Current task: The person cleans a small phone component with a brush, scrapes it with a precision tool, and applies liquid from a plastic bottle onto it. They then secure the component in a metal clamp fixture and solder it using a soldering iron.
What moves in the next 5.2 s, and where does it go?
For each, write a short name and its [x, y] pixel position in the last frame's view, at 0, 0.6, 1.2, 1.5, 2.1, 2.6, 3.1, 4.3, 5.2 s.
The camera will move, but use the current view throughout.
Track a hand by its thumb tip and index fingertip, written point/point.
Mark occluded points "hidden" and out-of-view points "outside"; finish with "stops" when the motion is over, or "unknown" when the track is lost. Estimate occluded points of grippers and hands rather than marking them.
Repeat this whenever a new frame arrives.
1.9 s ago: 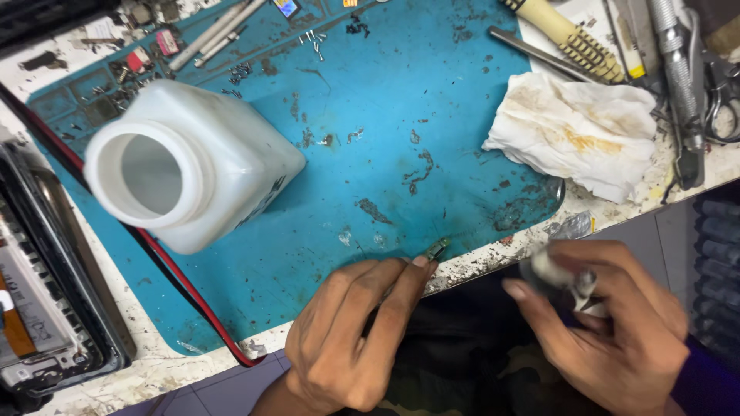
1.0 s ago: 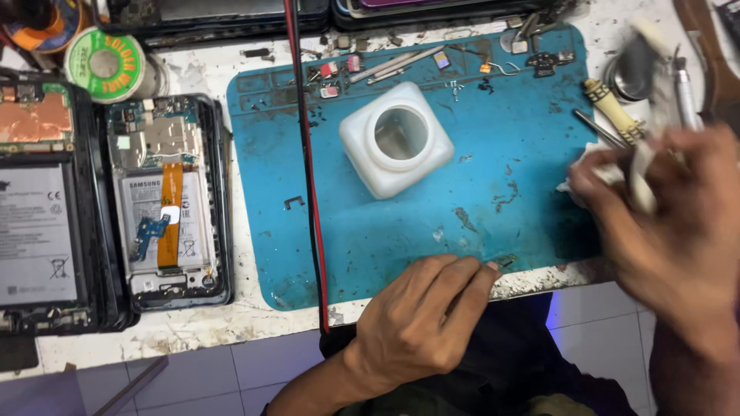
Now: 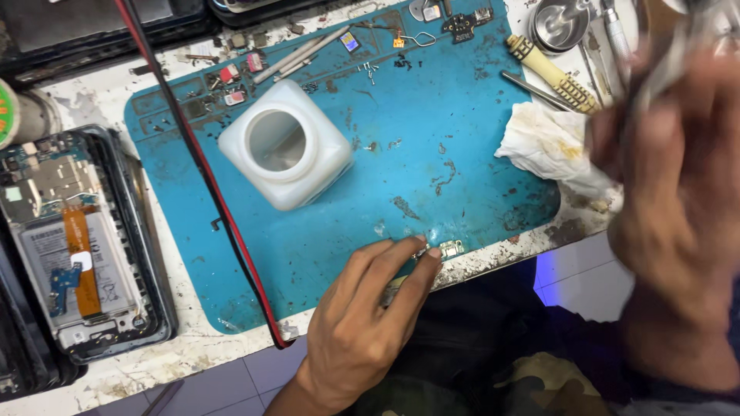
white and red toothbrush: [659, 79] [509, 294] [512, 297] [510, 300] [512, 296] [516, 301] [514, 303] [517, 305] [524, 315]
left hand: [427, 272]/[429, 251] [441, 257]/[425, 254] [436, 255]/[420, 254] [436, 254]/[420, 253] [435, 256]/[420, 252] [436, 255]/[420, 251] [436, 254]/[419, 250] [438, 255]/[423, 251] [448, 271]/[433, 264]
right hand: [632, 130]/[647, 99] [522, 301]/[528, 292] [522, 307]/[528, 296] [519, 308]/[528, 298] [517, 307]/[524, 297] [522, 300]/[532, 294] [522, 302]/[532, 299] [531, 311]/[538, 304] [545, 321]/[543, 302]

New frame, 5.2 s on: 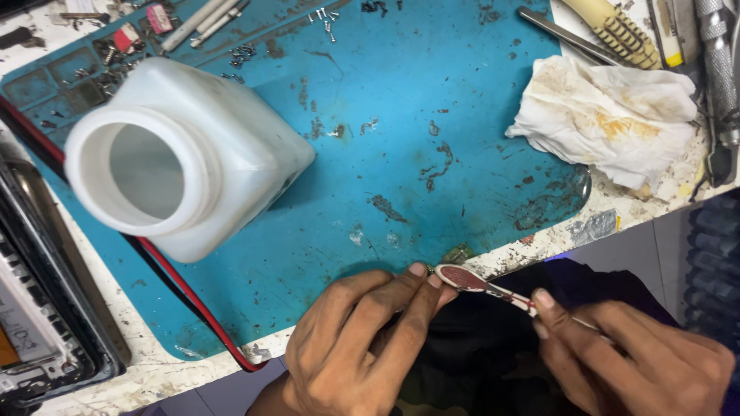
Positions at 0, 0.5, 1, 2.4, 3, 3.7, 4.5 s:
white and red toothbrush: [534, 307] [593, 279] [569, 296] [538, 295] [541, 296] [535, 298] [537, 291]
small green phone circuit board: [447, 261] [440, 270] [438, 252] [431, 248] [431, 252] stops
left hand: [445, 278]/[426, 275] [407, 264]/[414, 232] [461, 283]/[403, 235] [444, 314]/[434, 270] stops
right hand: [557, 313]/[557, 294] [589, 289]/[612, 258] [563, 302]/[580, 273] [568, 321]/[552, 288] [581, 326]/[557, 295] [575, 328]/[551, 294] [567, 311]/[560, 292]

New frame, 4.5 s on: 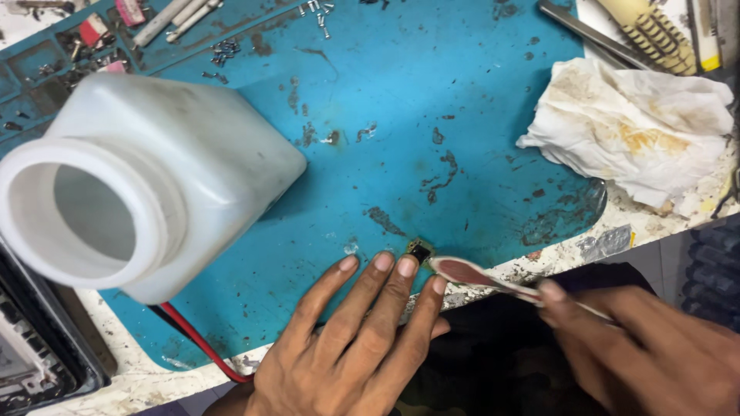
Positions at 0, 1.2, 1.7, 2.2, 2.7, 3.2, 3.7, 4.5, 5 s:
white and red toothbrush: [539, 297] [529, 269] [540, 304] [558, 307] [551, 267] [535, 161] [530, 153] stops
small green phone circuit board: [425, 258] [431, 259] [427, 258] [435, 261] [434, 264] [439, 261] [456, 294] [465, 310] [464, 307]
stained white tissue: [632, 131] [632, 131] [632, 131] [632, 131] [632, 131] [639, 114] [626, 139] stops
left hand: [441, 318]/[432, 280] [440, 311]/[436, 282] [440, 306]/[434, 284] [430, 305]/[434, 285] [436, 320]/[431, 287] [403, 285]/[422, 225] [438, 306]/[433, 275] [458, 323]/[431, 295] [457, 314]/[436, 293]
right hand: [569, 317]/[563, 299] [572, 308]/[556, 279] [587, 332]/[545, 292] [596, 328]/[551, 288] [582, 302]/[580, 269] [542, 232]/[558, 181] [473, 303]/[485, 267] [489, 332]/[491, 291] [489, 329]/[490, 297]

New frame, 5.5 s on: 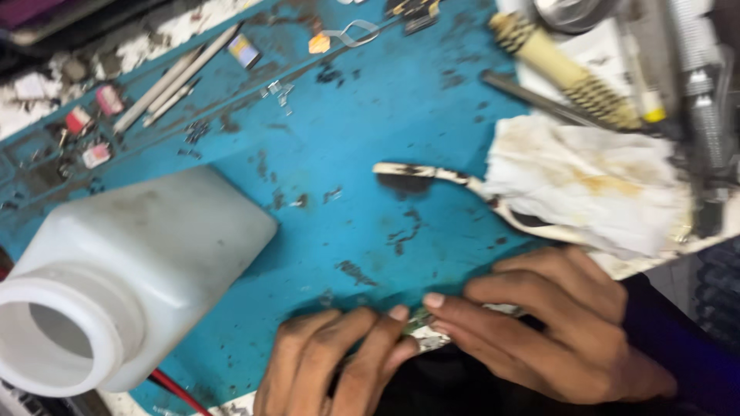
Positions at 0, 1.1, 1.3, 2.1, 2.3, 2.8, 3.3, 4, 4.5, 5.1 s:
white and red toothbrush: [495, 201] [526, 157] [562, 115] [549, 124] [555, 119] stops
small green phone circuit board: [417, 319] [396, 273] [404, 272] [376, 265] [368, 263] [373, 269] [397, 284] [415, 286] [424, 291] [441, 299]
stained white tissue: [586, 185] [579, 132] [610, 138] [559, 139] [575, 175] stops
silver precision knife: [700, 98] [700, 98] [700, 98] [700, 98] [700, 98] [658, 70] [635, 212] [611, 354] [566, 354] [552, 369]
left hand: [414, 329]/[396, 312] [395, 286]/[373, 254] [405, 291]/[380, 249] [368, 277]/[355, 249] [361, 276]/[348, 249] [362, 274]/[353, 252] [445, 318]/[370, 252] [416, 346]/[406, 309] [422, 320]/[417, 315] [410, 357]/[436, 322]
right hand: [445, 328]/[447, 301] [536, 197]/[556, 163] [579, 156]/[604, 133] [530, 187]/[544, 161] [590, 190]/[620, 168] [652, 82]/[693, 25] [732, 400]/[719, 359] [555, 344]/[565, 315] [564, 337]/[542, 310] [559, 373]/[537, 336]

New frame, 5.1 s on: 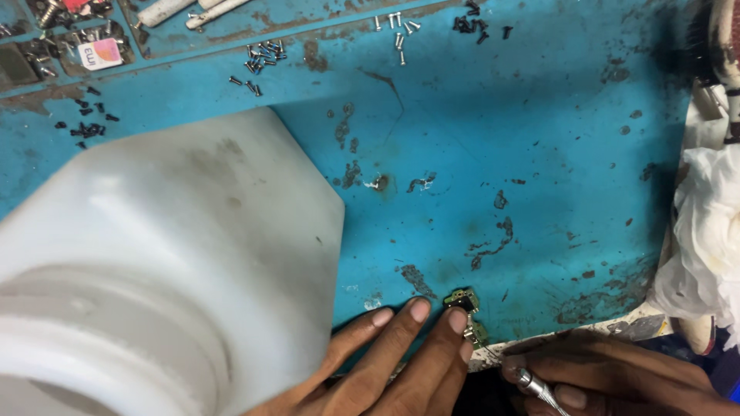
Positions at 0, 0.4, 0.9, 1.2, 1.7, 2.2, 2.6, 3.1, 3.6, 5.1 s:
small green phone circuit board: [468, 318] [468, 319] [468, 320] [468, 321] [469, 314] [477, 295] stops
silver precision knife: [547, 396] [544, 395] [544, 396] [544, 396] [628, 371] [533, 385] [545, 376] stops
left hand: [424, 374]/[458, 341] [441, 367]/[457, 352] [444, 358]/[465, 345] [441, 365]/[459, 356] [508, 332]/[471, 331] [431, 354]/[435, 327] [420, 330]/[475, 301] [418, 335]/[445, 332] [436, 344]/[445, 326] [394, 329]/[437, 314]
right hand: [552, 401]/[538, 360] [545, 396]/[531, 355] [539, 394]/[531, 358] [541, 395]/[533, 360] [635, 400]/[615, 372] [547, 389]/[537, 349] [586, 402]/[555, 372] [573, 397]/[542, 374] [571, 398]/[542, 376] [575, 392]/[543, 375]

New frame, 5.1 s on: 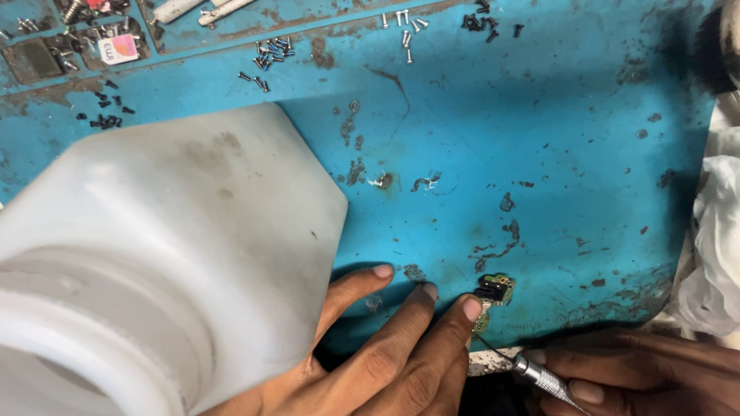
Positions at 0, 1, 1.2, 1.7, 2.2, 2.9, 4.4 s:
left hand: [398, 330]/[442, 316] [408, 345]/[435, 321] [411, 341]/[443, 323] [407, 338]/[448, 321] [411, 345]/[440, 321] [422, 353]/[441, 327] [412, 343]/[444, 322]
right hand: [587, 402]/[553, 383] [584, 392]/[551, 371] [584, 392]/[551, 371] [583, 389]/[550, 370] [582, 383]/[551, 365] [582, 381]/[550, 363] [573, 384]/[539, 373]

